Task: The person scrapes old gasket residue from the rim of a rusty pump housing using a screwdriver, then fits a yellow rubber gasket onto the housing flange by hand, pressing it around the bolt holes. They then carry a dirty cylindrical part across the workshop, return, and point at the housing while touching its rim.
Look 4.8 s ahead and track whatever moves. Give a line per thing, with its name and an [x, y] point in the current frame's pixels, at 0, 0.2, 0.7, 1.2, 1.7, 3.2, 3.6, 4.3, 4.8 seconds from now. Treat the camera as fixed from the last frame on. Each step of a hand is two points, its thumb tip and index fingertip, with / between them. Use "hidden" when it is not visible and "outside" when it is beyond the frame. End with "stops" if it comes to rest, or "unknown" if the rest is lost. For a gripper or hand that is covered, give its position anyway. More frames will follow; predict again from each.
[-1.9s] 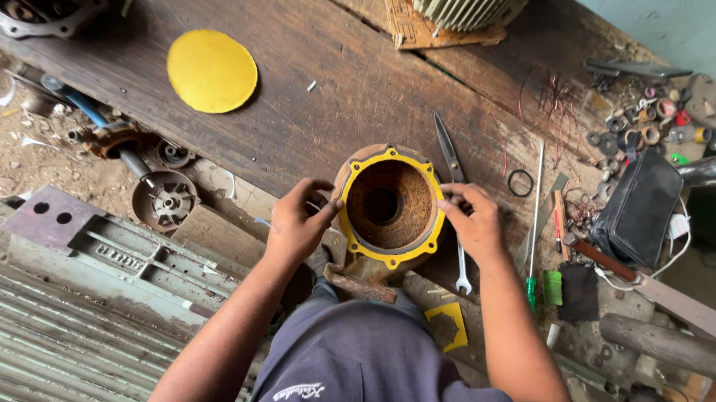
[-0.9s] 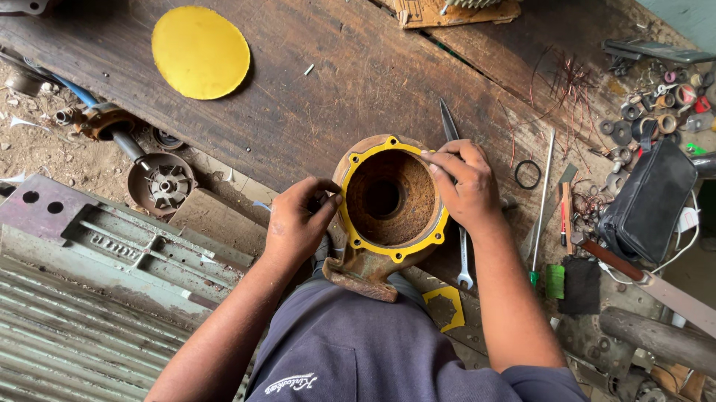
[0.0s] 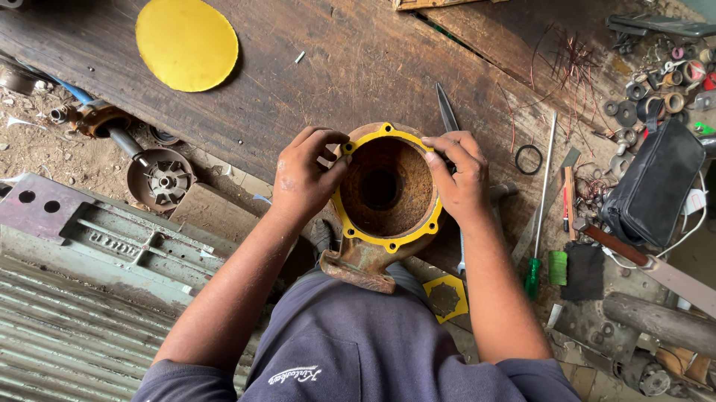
left hand: [346, 160]/[344, 141] [344, 161]/[343, 137] [343, 159]/[344, 137] [342, 159]/[341, 138] [337, 158]/[337, 138] [341, 150]/[342, 130] [344, 149]/[342, 130] [351, 170]/[348, 140] [348, 196]/[346, 136]
right hand: [431, 156]/[430, 141] [430, 156]/[438, 136] [432, 155]/[436, 143] [430, 155]/[434, 142] [422, 156]/[428, 141] [440, 175]/[442, 160] [442, 175]/[442, 160] [429, 191]/[438, 163] [430, 193]/[439, 162]

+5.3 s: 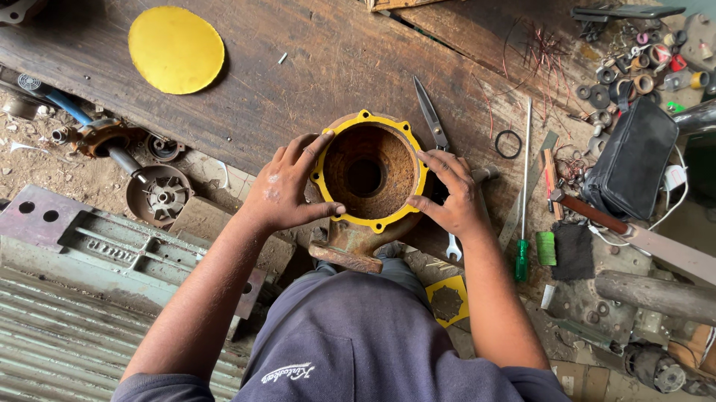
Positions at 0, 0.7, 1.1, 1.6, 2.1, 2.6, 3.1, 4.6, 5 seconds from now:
left hand: [342, 211]/[324, 131] [344, 214]/[326, 132] [343, 213]/[326, 132] [337, 194]/[325, 131] [327, 180]/[335, 140] [328, 181]/[321, 158] [327, 185]/[322, 157] [329, 160]/[322, 121] [333, 159]/[325, 119]
right hand: [407, 199]/[421, 153] [409, 204]/[422, 155] [408, 204]/[423, 155] [408, 204]/[423, 154] [408, 204]/[423, 154] [409, 203]/[421, 159] [410, 200]/[421, 159] [389, 185]/[400, 143] [388, 183]/[400, 140]

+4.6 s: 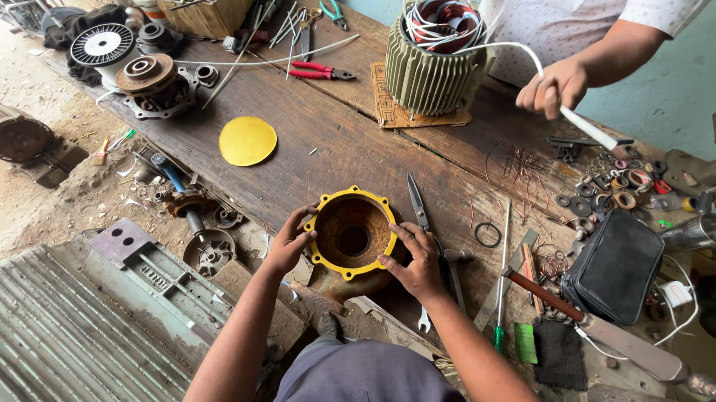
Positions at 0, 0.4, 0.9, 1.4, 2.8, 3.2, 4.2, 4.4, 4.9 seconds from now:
right hand: [376, 255]/[389, 220] [375, 253]/[388, 217] [385, 235]/[390, 216] [387, 234]/[393, 216] [376, 258]/[392, 217] [375, 257]/[392, 216] [377, 256]/[394, 216] [377, 256]/[394, 216] [383, 257]/[399, 218]

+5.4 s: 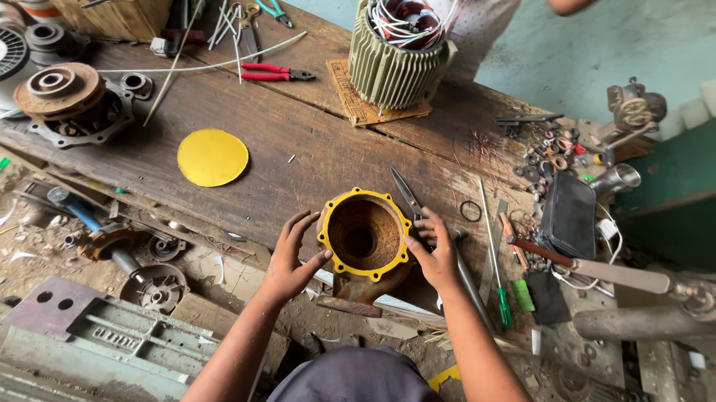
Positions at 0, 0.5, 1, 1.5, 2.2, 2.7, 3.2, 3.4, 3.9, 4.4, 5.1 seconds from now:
left hand: [332, 252]/[319, 210] [316, 254]/[301, 221] [429, 397]/[440, 373] outside outside outside outside outside outside outside outside
right hand: [401, 239]/[420, 206] [396, 262]/[424, 225] [443, 389]/[463, 354] outside outside outside outside outside outside outside outside

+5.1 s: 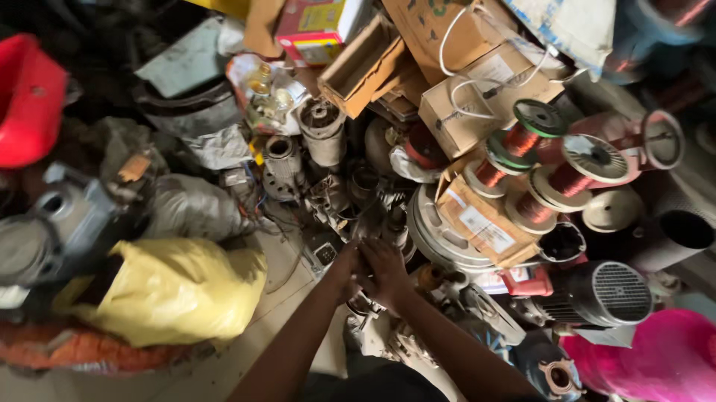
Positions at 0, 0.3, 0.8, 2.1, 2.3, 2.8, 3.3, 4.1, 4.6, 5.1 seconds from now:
round tin of dark grease: [362, 182] [362, 182] [364, 184] [453, 317] outside outside hidden hidden hidden hidden
left hand: [352, 231]/[378, 239] [349, 208]/[353, 221] [363, 188]/[357, 190] [444, 283]/[450, 298] outside outside outside unknown
right hand: [354, 277]/[360, 240] [365, 265]/[374, 243] [363, 257]/[372, 255] [490, 375]/[508, 348] outside outside unknown

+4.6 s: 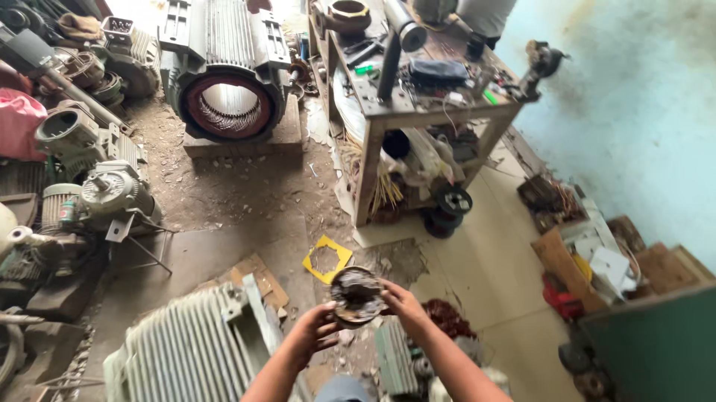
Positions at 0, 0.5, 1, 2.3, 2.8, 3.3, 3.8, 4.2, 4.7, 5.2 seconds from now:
yellow ring gasket with bolt holes: [348, 8] [348, 8] [348, 8] [396, 64] [381, 54] [389, 51] stops
round tin of dark grease: [356, 295] [286, 171] [262, 72] [344, 7] [341, 8] outside outside [337, 0] stops
left hand: [336, 295]/[349, 301] [273, 184]/[289, 194] [247, 85]/[262, 97] [338, 10]/[344, 30] [338, 14]/[341, 32] [329, 9]/[335, 6] [329, 23]/[337, 4] [336, 30]/[342, 6] stops
right hand: [373, 281]/[363, 268] [308, 168]/[302, 166] [326, 77]/[332, 70] [377, 76]/[384, 78] [365, 67]/[375, 61] [333, 26]/[341, 19] [324, 37]/[347, 23] [334, 29]/[350, 21] [334, 34]/[348, 32] [340, 30]/[356, 30]

